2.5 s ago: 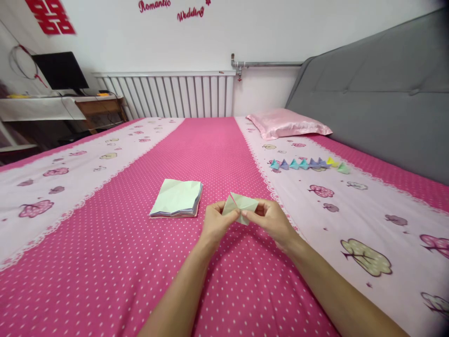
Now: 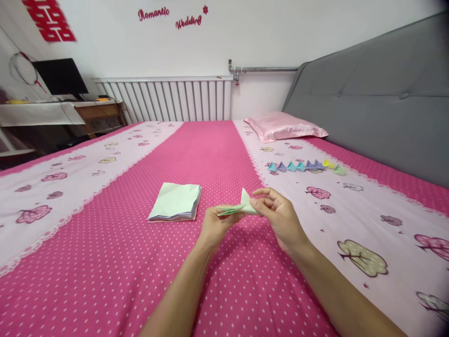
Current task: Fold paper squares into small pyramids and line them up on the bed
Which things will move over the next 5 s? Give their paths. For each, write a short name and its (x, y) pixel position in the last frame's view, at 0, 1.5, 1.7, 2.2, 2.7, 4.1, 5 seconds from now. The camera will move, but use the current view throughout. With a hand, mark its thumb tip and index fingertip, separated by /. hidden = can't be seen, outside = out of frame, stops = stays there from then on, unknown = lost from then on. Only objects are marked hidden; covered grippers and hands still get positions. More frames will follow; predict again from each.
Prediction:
light green folded paper: (242, 206) (230, 207) (230, 207) (233, 210) (248, 214) stops
right hand: (252, 200)/(252, 195) (243, 209)/(242, 211) (245, 209)/(245, 212) (242, 215)/(244, 200) (250, 210)/(245, 201) (246, 211)/(246, 202) (243, 213)/(244, 205)

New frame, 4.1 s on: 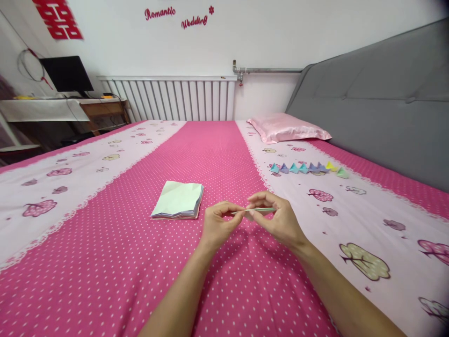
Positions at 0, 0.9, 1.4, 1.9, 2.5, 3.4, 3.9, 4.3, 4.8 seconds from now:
light green folded paper: (249, 211) (248, 214) (247, 215) (248, 211) (236, 209) (251, 212) (249, 215) (244, 214) (241, 207)
left hand: (245, 212)/(247, 211) (242, 213)/(244, 213) (238, 214)/(239, 213) (252, 227)/(252, 203) (236, 207)/(240, 210) (250, 218)/(256, 197) (247, 213)/(243, 191) (242, 211)/(246, 195) (243, 210)/(240, 190)
right hand: (250, 210)/(249, 202) (246, 212)/(247, 205) (249, 212)/(252, 206) (252, 207)/(255, 196) (246, 216)/(246, 203) (248, 210)/(246, 198) (253, 209)/(242, 202) (253, 210)/(242, 197) (246, 210)/(241, 206)

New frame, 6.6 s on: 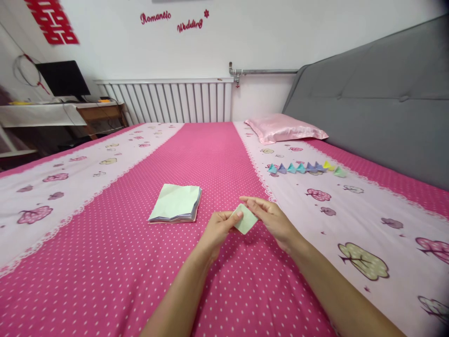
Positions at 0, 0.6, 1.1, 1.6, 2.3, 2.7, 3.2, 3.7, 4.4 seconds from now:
light green folded paper: (245, 218) (235, 214) (238, 214) (241, 214) (248, 217) (245, 215) (238, 211) (236, 215) (237, 207)
left hand: (244, 211)/(250, 223) (233, 208)/(237, 209) (236, 209)/(241, 212) (235, 209)/(247, 215) (246, 212)/(256, 224) (249, 213)/(247, 219) (240, 205)/(244, 207) (238, 206)/(241, 211) (249, 214)/(246, 212)
right hand: (247, 202)/(240, 200) (246, 223)/(233, 209) (246, 221)/(233, 214) (241, 212)/(239, 215) (247, 207)/(244, 199) (248, 208)/(243, 197) (247, 209)/(242, 199) (245, 210)/(241, 205) (245, 207)/(248, 207)

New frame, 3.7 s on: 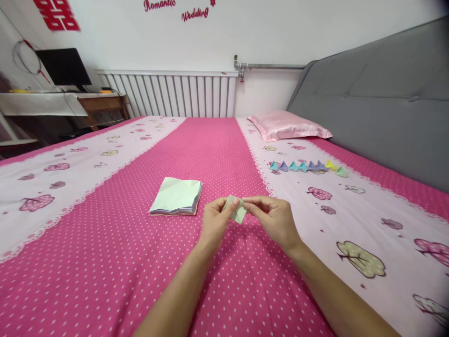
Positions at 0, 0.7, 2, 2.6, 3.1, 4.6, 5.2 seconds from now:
light green folded paper: (236, 210) (237, 201) (239, 197) (239, 199) (238, 201) (245, 208) (247, 211)
left hand: (238, 200)/(242, 206) (250, 209)/(246, 207) (243, 204)/(242, 203) (246, 206)/(244, 205) (245, 206)/(234, 194) (248, 210)/(248, 209) (247, 210)/(250, 213)
right hand: (246, 205)/(242, 200) (246, 201)/(248, 202) (248, 202)/(246, 184) (246, 203)/(238, 192) (248, 203)/(241, 196) (253, 205)/(247, 206) (252, 204)/(249, 209)

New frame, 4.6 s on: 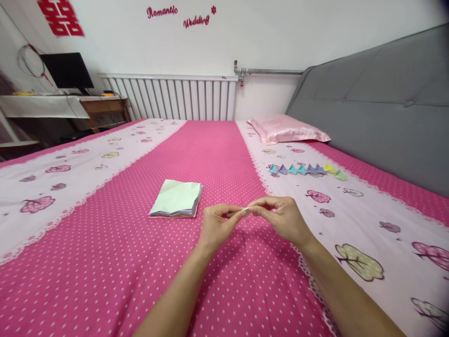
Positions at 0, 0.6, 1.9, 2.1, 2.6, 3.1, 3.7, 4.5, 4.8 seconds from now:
light green folded paper: (245, 211) (246, 213) (241, 202) (239, 202) (237, 201) (241, 210) (243, 209) (244, 211) (245, 213)
left hand: (248, 213)/(248, 212) (247, 212)/(250, 215) (242, 206)/(246, 196) (249, 211)/(247, 196) (243, 206)/(245, 195) (240, 214)/(240, 194) (242, 213)/(244, 201) (253, 218)/(245, 224) (251, 219)/(245, 223)
right hand: (252, 208)/(247, 209) (252, 206)/(249, 212) (247, 209)/(247, 208) (245, 209)/(247, 206) (244, 210)/(239, 199) (248, 210)/(237, 201) (247, 208)/(244, 203) (248, 205)/(246, 209) (247, 206)/(246, 209)

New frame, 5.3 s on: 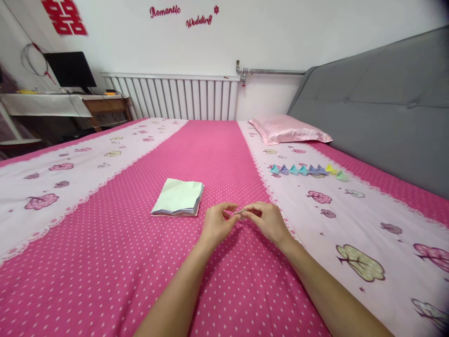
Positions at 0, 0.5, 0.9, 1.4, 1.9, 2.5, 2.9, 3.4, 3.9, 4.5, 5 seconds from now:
left hand: (241, 215)/(239, 208) (237, 217)/(241, 216) (236, 217)/(240, 218) (233, 218)/(238, 219) (236, 217)/(241, 220) (232, 215)/(235, 217) (225, 213)/(228, 215) (224, 213)/(227, 214) (226, 214)/(228, 214) (226, 213)/(228, 214) (229, 218)/(234, 216)
right hand: (243, 212)/(239, 212) (240, 216)/(240, 215) (241, 216)/(239, 218) (243, 216)/(242, 219) (243, 214)/(240, 220) (245, 212)/(243, 217) (248, 210)/(246, 213) (250, 215)/(243, 215) (249, 218)/(236, 211) (249, 220)/(241, 220) (250, 223)/(238, 221)

